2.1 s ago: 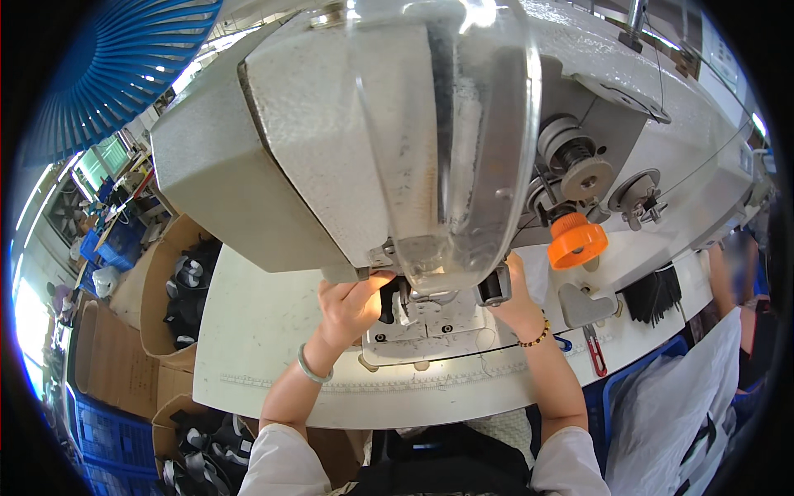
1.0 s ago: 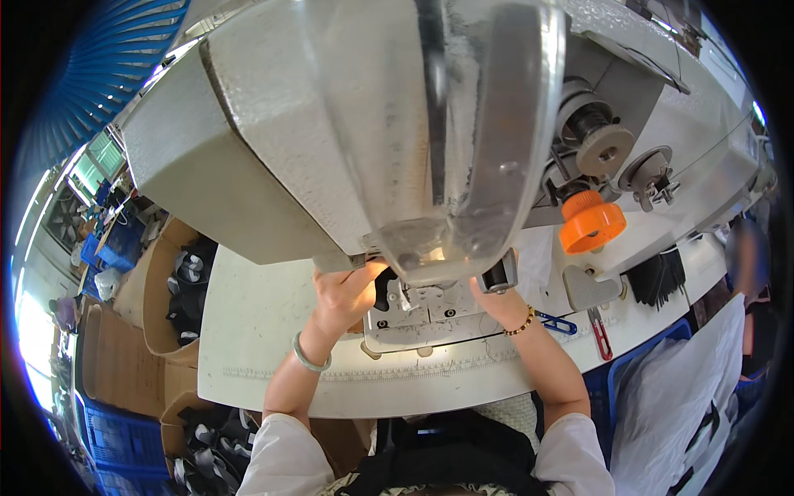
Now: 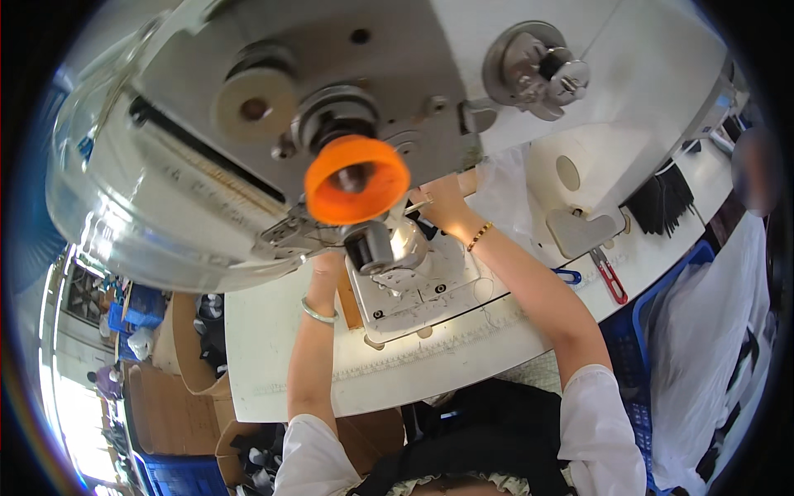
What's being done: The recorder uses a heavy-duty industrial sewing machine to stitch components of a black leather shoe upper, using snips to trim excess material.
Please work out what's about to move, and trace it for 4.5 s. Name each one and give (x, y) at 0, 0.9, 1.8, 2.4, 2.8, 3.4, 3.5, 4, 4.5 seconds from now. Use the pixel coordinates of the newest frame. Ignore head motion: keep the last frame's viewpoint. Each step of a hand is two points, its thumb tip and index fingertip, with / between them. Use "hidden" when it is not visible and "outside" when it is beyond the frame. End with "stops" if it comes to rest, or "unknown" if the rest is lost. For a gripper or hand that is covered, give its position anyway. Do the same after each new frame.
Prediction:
black leather shoe upper: (426, 227) hidden (380, 262) (386, 272) (385, 278) (386, 272) stops
left hand: (344, 230)/(349, 220) (338, 239)/(331, 224) (350, 272)/(357, 254) (354, 294)/(365, 269) (355, 295)/(365, 267) (355, 291)/(363, 266) (356, 293)/(365, 266) (359, 288)/(366, 265) (358, 285)/(363, 266)
right hand: (401, 188)/(403, 166) (416, 213)/(398, 204) (441, 227)/(429, 218) (435, 247)/(425, 225) (437, 243)/(431, 239) (446, 243)/(440, 239) stops

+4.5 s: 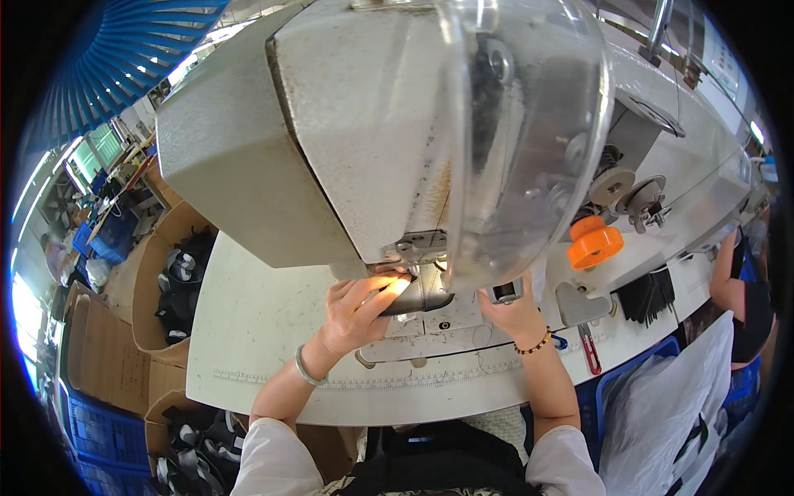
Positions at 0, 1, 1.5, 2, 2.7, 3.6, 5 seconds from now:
black leather shoe upper: (418, 293) (415, 290) (422, 286) (422, 279) (425, 279) (426, 280) (439, 259)
left hand: (382, 300)/(400, 284) (383, 294)/(399, 276) (393, 291)/(406, 293) (381, 287)/(403, 282) (378, 287)/(405, 283) (383, 272)/(387, 272) (374, 255)/(372, 242)
right hand: (480, 284)/(478, 279) (470, 273)/(465, 263) (459, 290)/(456, 276) (453, 294)/(451, 275) (460, 291)/(450, 275) (449, 291)/(446, 268) (443, 275)/(445, 261)

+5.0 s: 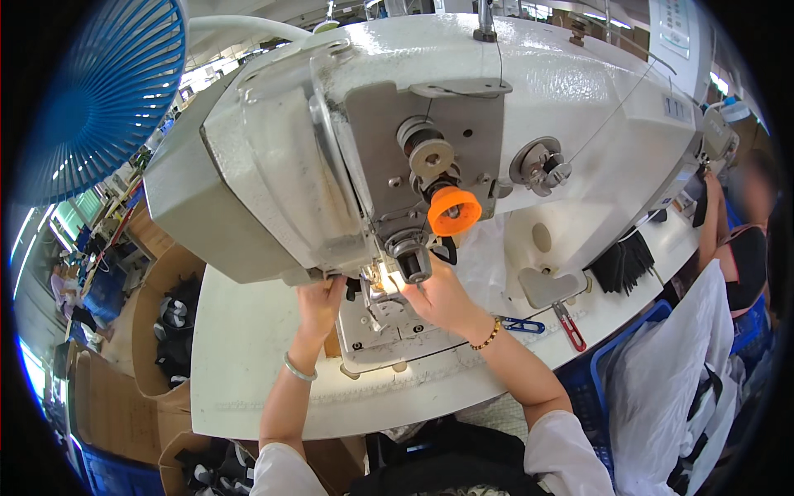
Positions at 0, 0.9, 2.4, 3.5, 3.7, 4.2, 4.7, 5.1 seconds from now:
black leather shoe upper: (397, 267) (363, 415) (387, 409) (372, 406) (372, 403) (374, 401) (366, 402) (365, 402)
blue thread snips: (519, 325) (513, 333) (410, 339) (339, 366) (332, 365) (344, 351) (321, 368) (323, 367)
left hand: (341, 274)/(336, 263) (317, 341)/(318, 342) (346, 363)/(341, 340) (336, 380)/(336, 362) (335, 377)/(337, 358) (333, 375)/(339, 354) (328, 379)/(335, 356) (327, 381)/(334, 359)
right hand: (399, 280)/(399, 267) (525, 335)/(523, 324) (413, 354)/(418, 328) (374, 378)/(371, 348) (368, 373)/(364, 345) (371, 364)/(372, 342) (362, 372)/(358, 346) (362, 370)/(360, 348)

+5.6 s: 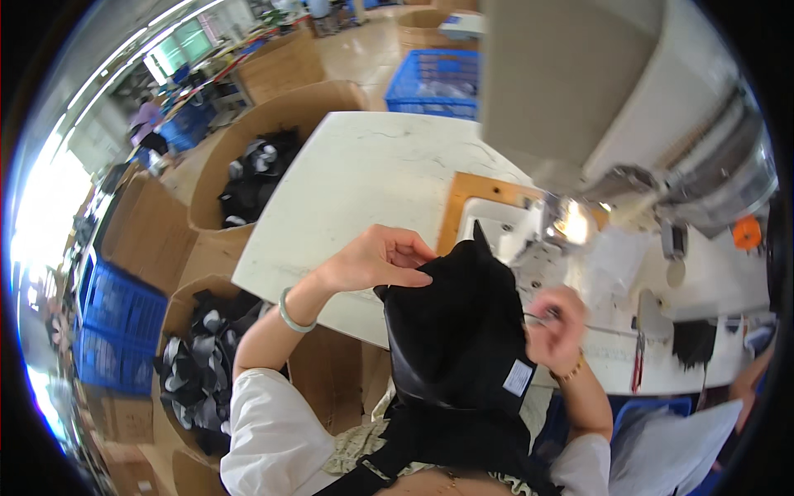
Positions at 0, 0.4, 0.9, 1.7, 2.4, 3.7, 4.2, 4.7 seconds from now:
black leather shoe upper: (457, 329) (285, 143) hidden hidden hidden hidden hidden hidden
blue thread snips: (541, 317) (592, 311) (600, 316) (620, 348) (621, 334) stops
black leather shoe upper: hidden hidden (217, 361) (195, 341) (423, 253) (476, 361) (470, 357) (465, 357)
left hand: (422, 280)/(431, 265) (244, 189)/(260, 190) (221, 361)/(218, 366) (168, 317)/(165, 329) (376, 197)/(365, 203) (485, 284)/(471, 266) (474, 291)/(460, 270) (450, 309)/(444, 296)
right hand: (521, 319)/(534, 298) (578, 320)/(591, 297) (583, 315)/(595, 302) (580, 325)/(582, 316) (507, 301)/(520, 278) (505, 312)/(508, 297) (505, 304)/(509, 294) (494, 307)/(488, 287)

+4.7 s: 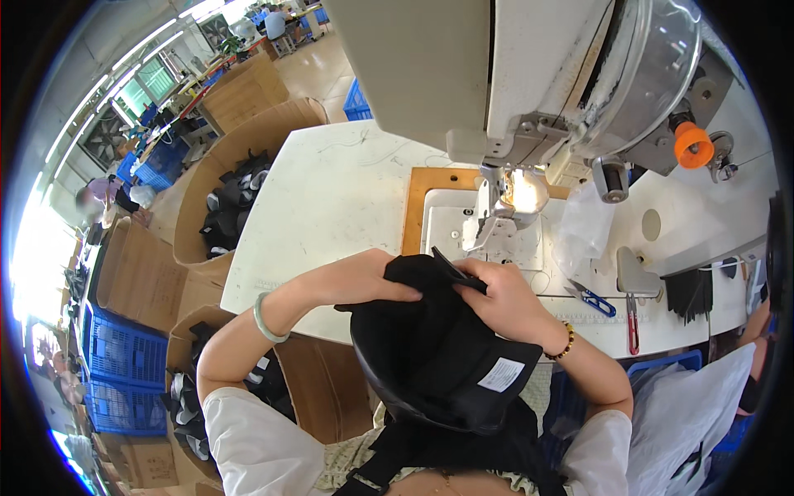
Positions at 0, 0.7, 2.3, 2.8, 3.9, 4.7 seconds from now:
black leather shoe upper: (440, 345) (457, 185) (448, 197) (463, 198) (489, 205) (494, 212)
left hand: (417, 299)/(411, 289) (437, 133)/(444, 121) (439, 161)/(454, 139) (448, 179)/(450, 179) (448, 203)/(474, 181) (454, 208)/(476, 189)
right hand: (460, 290)/(451, 272) (543, 186)/(561, 146) (533, 170)/(540, 150) (541, 189)/(535, 177) (544, 221)/(545, 210) (545, 228)/(515, 208)

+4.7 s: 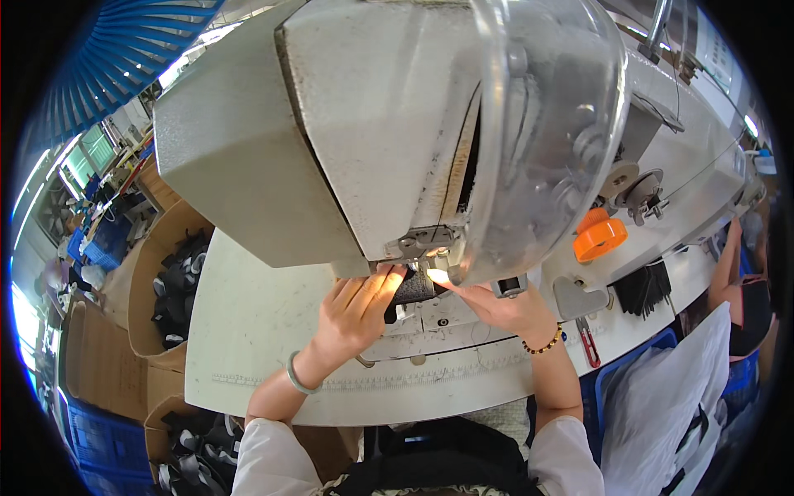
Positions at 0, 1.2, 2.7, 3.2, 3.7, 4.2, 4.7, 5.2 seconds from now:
black leather shoe upper: (416, 286) (421, 292) (416, 290) (417, 290) (416, 288) (410, 287) (395, 283) (388, 288)
right hand: (471, 288)/(435, 280) (463, 302)/(461, 294) (458, 294)/(450, 275) (460, 296)/(454, 283) (455, 290)/(446, 275) (455, 292)/(455, 266) (464, 282)/(465, 270) (471, 280)/(463, 263)

